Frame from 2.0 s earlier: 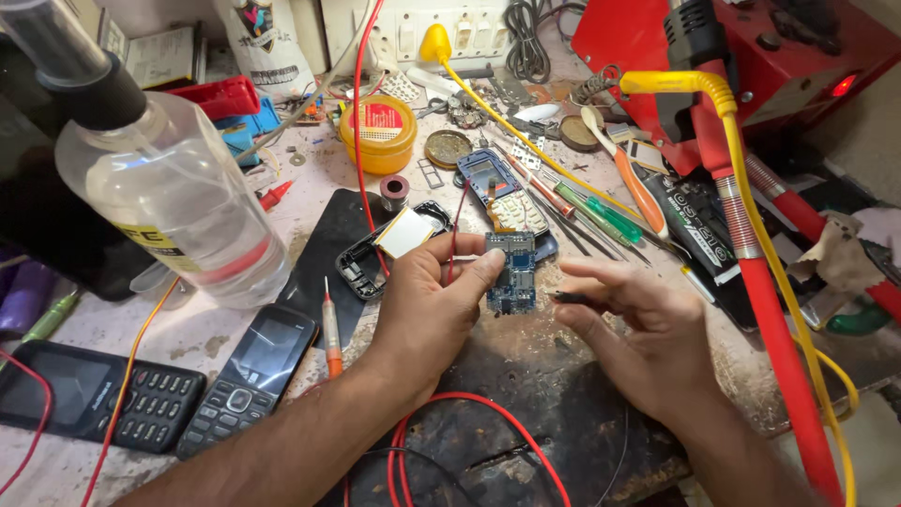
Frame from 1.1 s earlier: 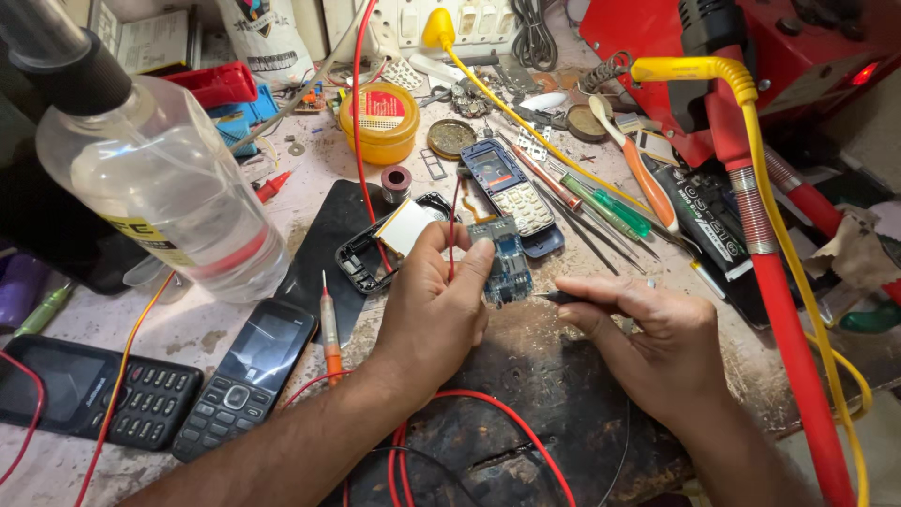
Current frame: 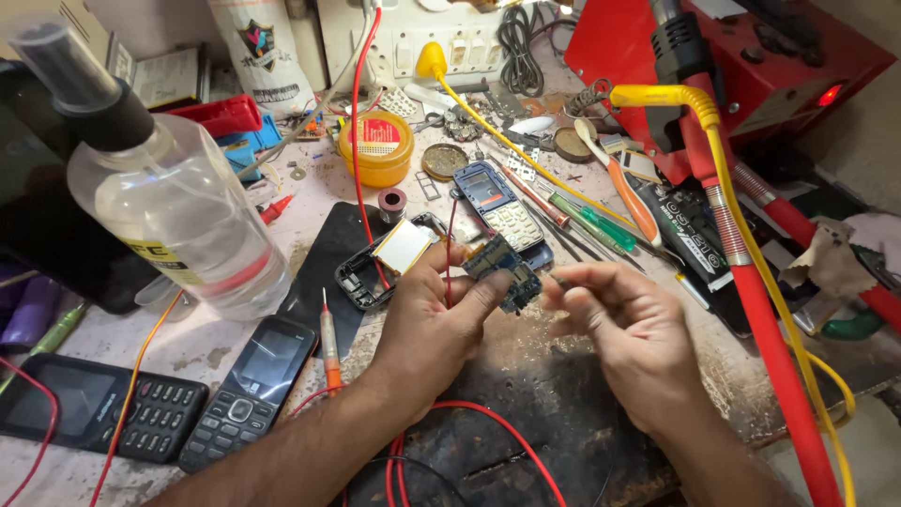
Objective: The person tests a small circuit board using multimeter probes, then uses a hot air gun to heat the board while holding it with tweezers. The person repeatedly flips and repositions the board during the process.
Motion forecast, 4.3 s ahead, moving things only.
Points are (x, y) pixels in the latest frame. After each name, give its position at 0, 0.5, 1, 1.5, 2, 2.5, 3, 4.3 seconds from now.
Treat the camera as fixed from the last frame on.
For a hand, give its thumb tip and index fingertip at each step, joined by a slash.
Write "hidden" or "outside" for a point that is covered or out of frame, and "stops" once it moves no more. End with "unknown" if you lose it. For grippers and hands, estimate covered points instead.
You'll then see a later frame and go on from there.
small phone circuit board: (503, 273) (549, 290) (531, 284) (531, 295) (529, 298) (530, 302) (527, 300) (520, 295)
black test lead with clip: (566, 286) (587, 276) (597, 251) (554, 261) (547, 270) (546, 276) (543, 275) (549, 308)
thin red test lead: (450, 237) (470, 250) (491, 264) (503, 261) (499, 264) (502, 266) (503, 262) (527, 298)
left hand: (504, 278)/(489, 264) (505, 275)/(460, 265) (520, 294)/(513, 289) (525, 304)/(517, 280) (526, 304)/(512, 280) (525, 306)/(514, 283) (526, 306)/(515, 284) (510, 314)/(507, 286)
right hand: (569, 296)/(559, 278) (593, 285)/(586, 266) (600, 264)/(601, 234) (562, 272)/(568, 245) (563, 277)/(570, 264) (562, 280)/(570, 273) (559, 282)/(566, 268) (581, 297)/(555, 272)

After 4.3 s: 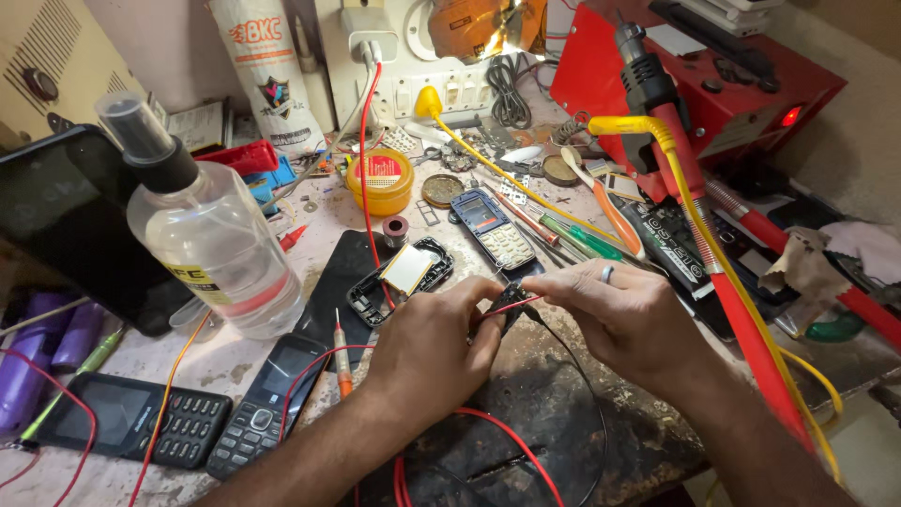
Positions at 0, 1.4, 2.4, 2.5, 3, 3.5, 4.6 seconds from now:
small phone circuit board: (507, 303) (513, 295) (525, 279) (474, 252) (484, 279) stops
black test lead with clip: (532, 313) (533, 315) (483, 308) (477, 307) (483, 324) stops
thin red test lead: (512, 304) (520, 274) (532, 336) (548, 327) (543, 341) (549, 351) (542, 351)
left hand: (499, 320)/(497, 295) (517, 294)/(484, 267) (510, 276)/(509, 275) (470, 235)/(467, 231) (486, 270)/(488, 267) (491, 277)/(488, 270) (489, 278)/(478, 282)
right hand: (560, 302)/(535, 280) (547, 278)/(537, 268) (567, 263)/(554, 235) (569, 271)/(560, 247) (539, 295)/(532, 282) (532, 303)/(526, 287) (524, 305)/(519, 288)

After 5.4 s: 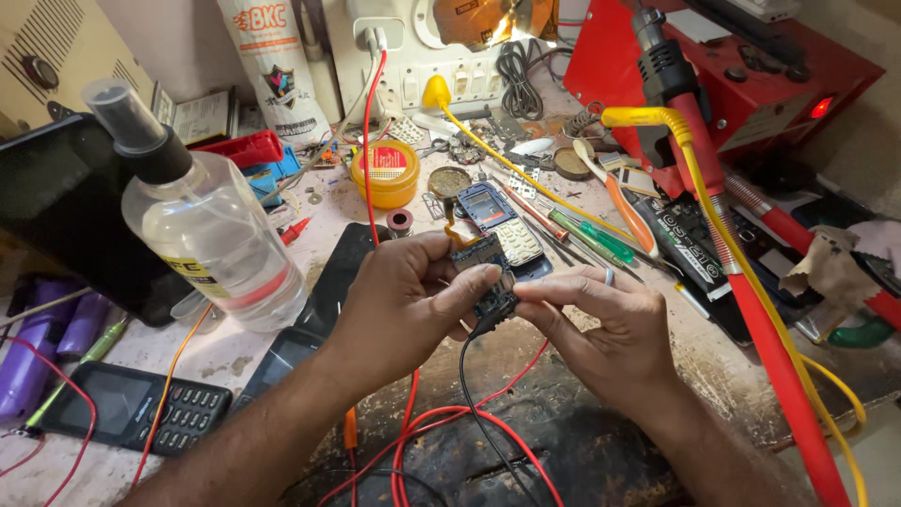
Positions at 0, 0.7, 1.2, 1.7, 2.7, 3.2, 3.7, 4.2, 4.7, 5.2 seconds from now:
small phone circuit board: (484, 277) (514, 261) (589, 226) (586, 270) (584, 309) stops
black test lead with clip: (481, 327) (519, 307) (663, 239) (646, 259) (641, 282) stops
thin red test lead: (542, 348) (530, 325) (520, 339) (572, 334) (579, 371) stops
left hand: (494, 274)/(477, 290) (490, 248)/(508, 266) (505, 287)/(495, 288) (542, 288)/(554, 205) (568, 297)/(578, 291) (563, 294)/(580, 288) stops
right hand: (524, 308)/(525, 286) (539, 295)/(543, 281) (594, 280)/(572, 271) (603, 312)/(573, 300) (616, 349)/(574, 342) (610, 344)/(561, 340) (611, 346)/(563, 344) (604, 338)/(560, 320) (608, 343)/(562, 338) (605, 339)/(561, 328)

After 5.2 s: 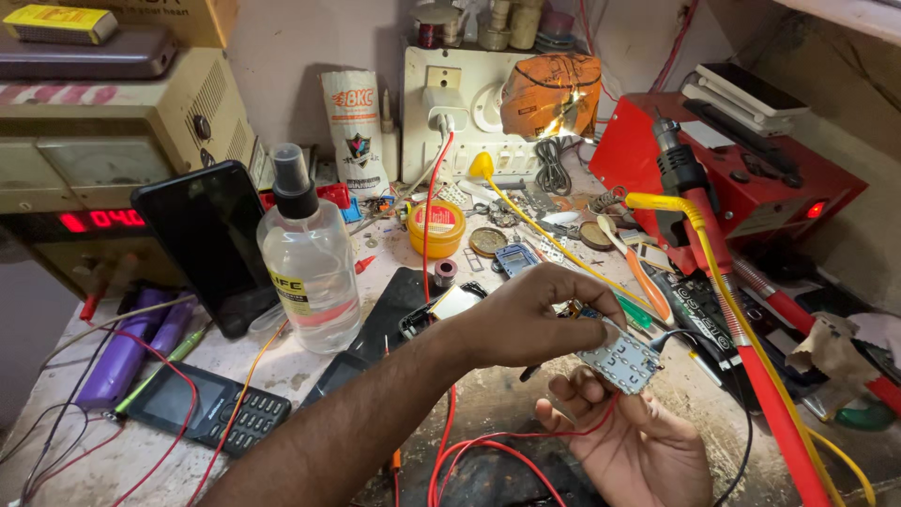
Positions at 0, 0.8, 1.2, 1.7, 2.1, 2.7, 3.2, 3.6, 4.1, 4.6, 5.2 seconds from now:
left hand: (603, 337)/(616, 335) (605, 340)/(625, 333) (603, 338)/(620, 332) (590, 321)/(620, 332) (601, 342)/(618, 335) stops
right hand: (635, 384)/(598, 371) (642, 388)/(608, 380) (641, 392)/(604, 381) (645, 391)/(608, 377) (643, 389)/(606, 379) (644, 390)/(606, 379) (636, 384)/(597, 346) (645, 373)/(607, 346) (645, 371)/(613, 363) (644, 376)/(615, 367) (646, 376)/(611, 361)

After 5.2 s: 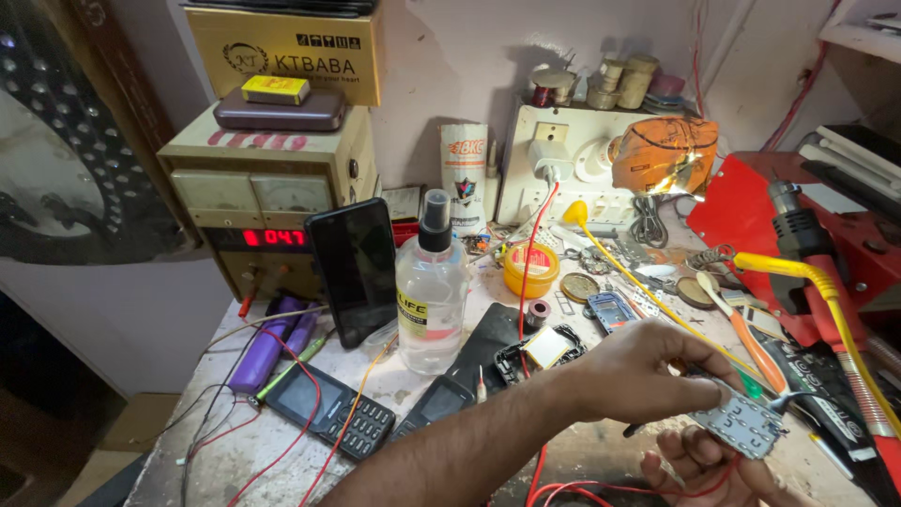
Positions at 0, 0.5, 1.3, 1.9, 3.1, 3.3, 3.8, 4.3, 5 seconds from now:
right hand: (759, 453)/(716, 430) (757, 455)/(715, 425) (762, 450)/(716, 409) (761, 457)/(717, 413) (760, 459)/(717, 412) (758, 459)/(718, 412) (758, 456)/(719, 411) (759, 450)/(713, 415) (758, 448)/(716, 430)

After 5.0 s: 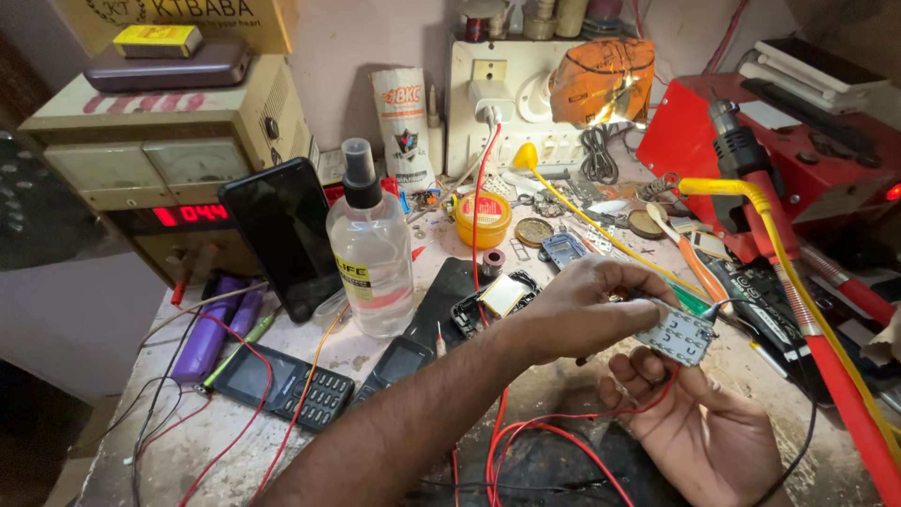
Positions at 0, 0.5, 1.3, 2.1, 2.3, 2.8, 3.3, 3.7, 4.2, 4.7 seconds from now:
black test lead with clip: (712, 310) (712, 313) (714, 313) (712, 314) (713, 315) (714, 315) (730, 318) stops
left hand: (658, 317)/(668, 313) (658, 320)/(669, 316) (656, 318)/(669, 313) (656, 319)/(669, 315) (657, 320)/(668, 316) (657, 320)/(669, 317) (656, 266)/(676, 249) (661, 287)/(663, 272) (180, 254)/(154, 251) (194, 256)/(177, 253)
right hand: (696, 358)/(658, 348) (695, 365)/(666, 368) (694, 363)/(663, 360) (693, 365)/(664, 365) (693, 364)/(665, 365) (693, 364)/(665, 366) (706, 366)/(677, 361) stops

